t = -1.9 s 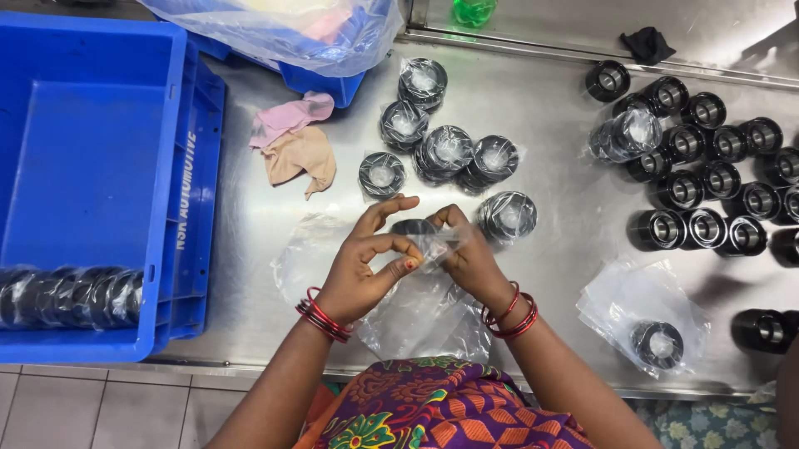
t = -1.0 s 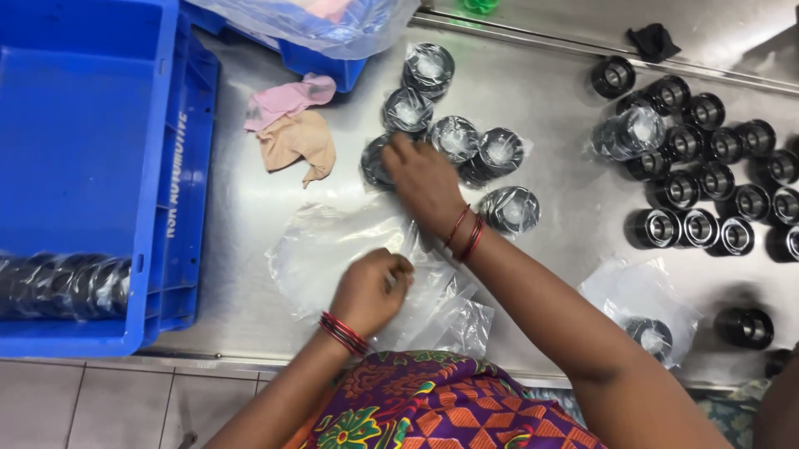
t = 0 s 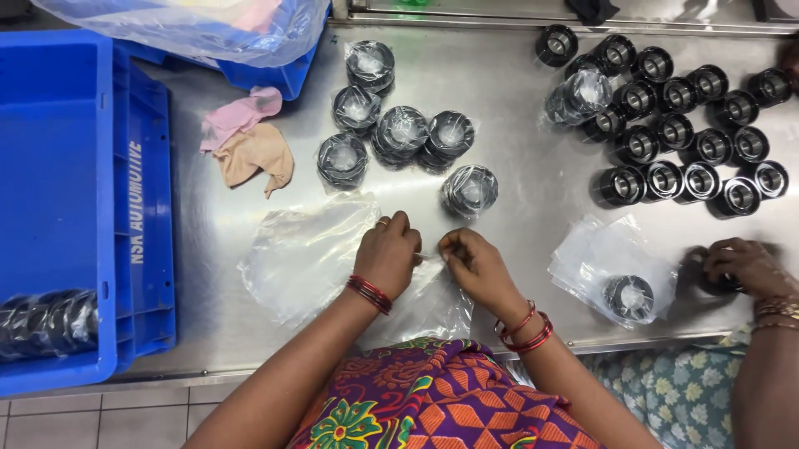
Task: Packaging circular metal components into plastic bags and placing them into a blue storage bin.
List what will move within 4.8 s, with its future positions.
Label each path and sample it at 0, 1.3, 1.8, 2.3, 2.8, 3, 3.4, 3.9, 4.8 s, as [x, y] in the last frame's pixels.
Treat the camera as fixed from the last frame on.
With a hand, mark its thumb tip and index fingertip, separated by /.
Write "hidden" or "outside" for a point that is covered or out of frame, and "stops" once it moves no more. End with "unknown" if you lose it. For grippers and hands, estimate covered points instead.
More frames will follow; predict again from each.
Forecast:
black metal ring: [621, 186] [621, 186] [621, 186] [621, 186] [621, 186] [621, 186] [612, 183] [511, 246] [422, 239]
clear plastic bag: [427, 297] [424, 278] [430, 281] [428, 265] [417, 284] [436, 292] [441, 292] [441, 284] [430, 282]
left hand: [416, 257]/[413, 251] [427, 229]/[419, 228] [435, 243]/[435, 236] [404, 240]/[403, 215] [386, 270]/[383, 220] [428, 275]/[439, 260] [451, 280]/[449, 267] [450, 261]/[450, 257] [417, 249]/[417, 241]
right hand: [444, 260]/[444, 247] [441, 256]/[446, 267] [462, 230]/[462, 233] [462, 252]/[477, 253] [449, 256]/[455, 242] [448, 259]/[457, 242] [592, 194]/[634, 168] [509, 267]/[513, 222] [422, 253]/[424, 225]

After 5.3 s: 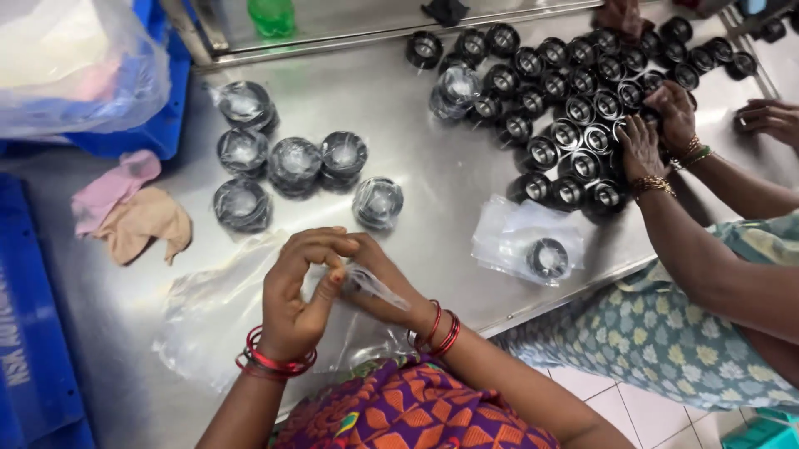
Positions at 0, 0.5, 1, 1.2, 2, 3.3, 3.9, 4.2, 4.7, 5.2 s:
black metal ring: [351, 277] [351, 283] [308, 228] [313, 223] stops
clear plastic bag: [368, 284] [352, 290] [309, 228] stops
stack of bagged rings: [454, 92] [454, 92] [454, 92] [429, 98] [409, 139] outside outside outside outside outside
stack of bagged rings: [342, 160] [342, 160] [342, 160] [342, 160] [350, 156] outside outside outside outside outside
stack of bagged rings: [295, 166] [295, 166] [295, 166] [295, 166] [295, 166] [295, 166] [295, 166] [295, 166] [295, 166] [280, 156]
left hand: [345, 269]/[340, 268] [326, 303]/[334, 287] [287, 289]/[280, 260] [291, 260]/[283, 221] [339, 184]/[363, 142] outside outside outside outside [103, 299]/[102, 273]
right hand: [332, 305]/[331, 241] [361, 274]/[336, 282] [334, 264]/[308, 238] [429, 122]/[418, 71] [416, 152]/[403, 121] outside outside outside [112, 232]/[70, 196] [277, 183]/[269, 138]

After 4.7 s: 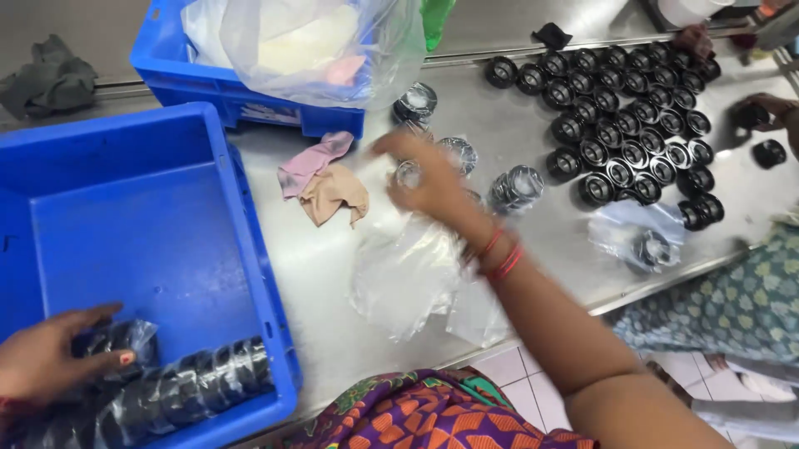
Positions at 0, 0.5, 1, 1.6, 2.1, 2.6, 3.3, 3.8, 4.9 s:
bagged black metal ring: [409, 176] [409, 176] [409, 176] [409, 176] [409, 176] [409, 176] [411, 179] [236, 235] hidden
stack of bagged rings: [454, 156] [445, 147] [475, 131] [467, 116] [187, 299] [217, 318] [219, 320] [219, 311] hidden
stack of bagged rings: [416, 104] [416, 104] [414, 90] [411, 116] [175, 295] [182, 335] [161, 338] stops
stack of bagged rings: [516, 190] [516, 190] [516, 190] [516, 190] [516, 190] [516, 190] [516, 190] [516, 190] [502, 171]
left hand: [130, 359]/[114, 316] [360, 243]/[347, 225] [435, 116]/[427, 83] [433, 143]/[410, 86] [139, 264]/[155, 259] [207, 311]/[212, 290] [237, 338]/[234, 292] [233, 341]/[231, 296] [388, 242]/[374, 206]
right hand: [389, 186]/[374, 154] [443, 168]/[444, 129] [480, 147]/[478, 112] [450, 147]/[447, 73] [152, 353]/[142, 254] [186, 262]/[179, 296] [394, 193]/[426, 153] [248, 266]/[180, 214] [497, 197]/[508, 138]

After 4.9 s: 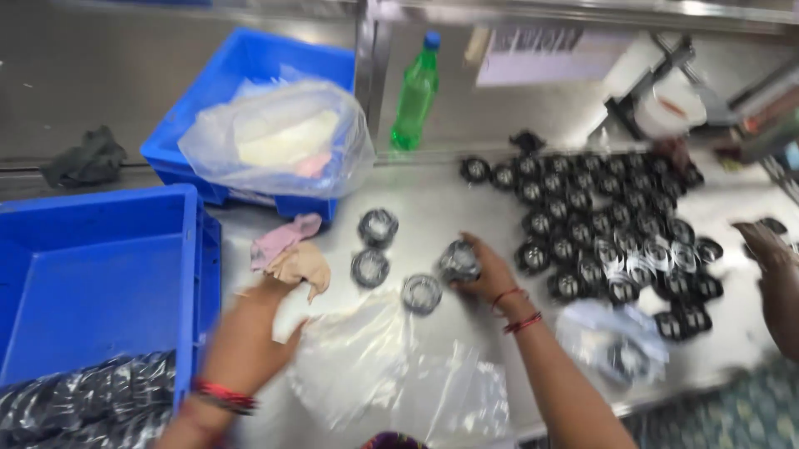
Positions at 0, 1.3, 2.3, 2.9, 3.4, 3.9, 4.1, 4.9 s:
black metal ring: [421, 294] [405, 271] [373, 266] stops
clear plastic bag: [421, 294] [405, 271] hidden hidden hidden hidden hidden hidden
stack of bagged rings: [459, 262] [396, 226] stops
pile of clear plastic bags: [353, 355] [353, 355] [353, 355] [353, 355] [353, 355] [353, 355] [353, 355] [386, 352]
clear plastic bag: [462, 393] [462, 393] [462, 393] [455, 396] [455, 356] [454, 336] [456, 350] [437, 385]
left hand: [303, 321]/[295, 286] [355, 337]/[345, 312] [360, 385]/[323, 332] [342, 363]/[337, 323] [291, 350]/[305, 323] [310, 329]/[312, 316] [325, 324]/[327, 311] [381, 338]/[361, 307]
right hand: [454, 287]/[464, 232] [401, 294]/[398, 259] [483, 395]/[497, 358] [471, 385]/[480, 367] [471, 335]/[471, 320] [481, 312]/[481, 308] [479, 319]/[478, 313] [454, 364]/[444, 362]

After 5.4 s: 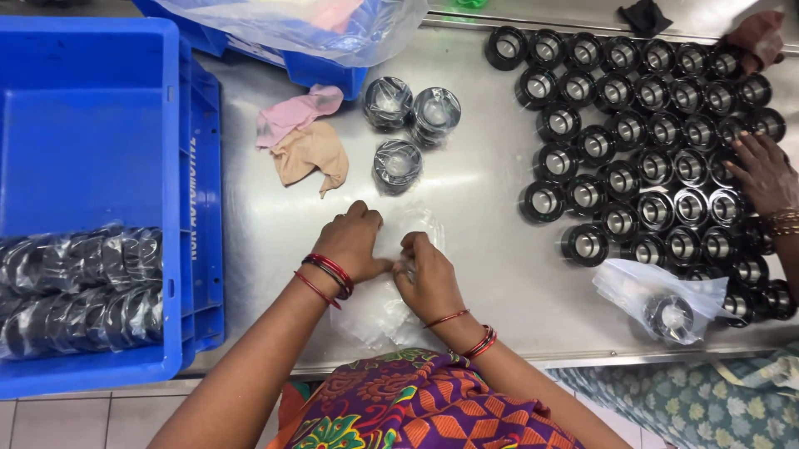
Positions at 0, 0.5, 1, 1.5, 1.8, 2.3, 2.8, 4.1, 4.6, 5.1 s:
pile of clear plastic bags: [387, 281] [402, 288] [390, 291] [425, 297] [433, 298] [392, 283] [364, 269] stops
black metal ring: [542, 201] [542, 201] [542, 201] [542, 201] [542, 201] [542, 201] [544, 205] [462, 258] [455, 252] [475, 228]
clear plastic bag: hidden hidden hidden hidden hidden hidden [425, 277] [428, 282] [442, 271] [495, 252]
left hand: [391, 256]/[379, 229] [380, 266]/[373, 249] [406, 255]/[384, 239] [424, 222]/[426, 238] [431, 211]/[444, 218] [437, 266]/[417, 252] [462, 287]/[463, 278] [453, 265]/[452, 256] [451, 242]/[453, 240] [523, 235]/[520, 230]
right hand: [396, 266]/[406, 244] [417, 285]/[458, 244] [402, 269]/[417, 261] [438, 221]/[434, 233] [446, 219]/[442, 215] [529, 244]/[555, 207] [546, 244]/[540, 188] [477, 269]/[473, 254] [456, 285]/[472, 221] [455, 263]/[472, 202]

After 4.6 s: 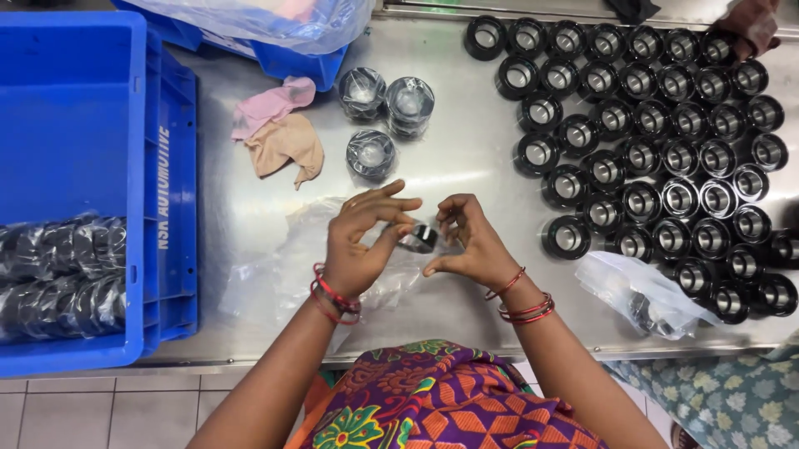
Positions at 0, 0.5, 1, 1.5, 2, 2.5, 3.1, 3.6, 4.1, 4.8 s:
black metal ring: [417, 237] [439, 213] [457, 219] [459, 216] [463, 180] stops
clear plastic bag: [402, 256] [457, 237] [460, 233] [457, 217] [463, 180] stops
clear plastic bag: hidden hidden hidden hidden [325, 275] [391, 274] [424, 271] [418, 256] [447, 268] [447, 277]
black metal ring: [567, 237] [567, 237] [567, 237] [567, 237] [567, 237] [567, 237] [567, 237] [567, 237] [566, 233] [505, 272]
left hand: [409, 226]/[410, 223] [474, 216]/[471, 211] [429, 243]/[429, 236] [376, 246]/[380, 216] [252, 283]/[236, 278] [371, 244]/[354, 250] [404, 239]/[394, 240] [384, 247]/[367, 197] [475, 273]/[474, 260] [469, 265]/[466, 258]
right hand: [424, 273]/[441, 209] [423, 251]/[439, 188] [458, 215]/[457, 214] [461, 215]/[460, 202] [355, 285]/[349, 265] [392, 241]/[388, 246] [434, 227]/[429, 232] [463, 241]/[465, 252] [538, 251]/[564, 226] [520, 289]/[509, 243]

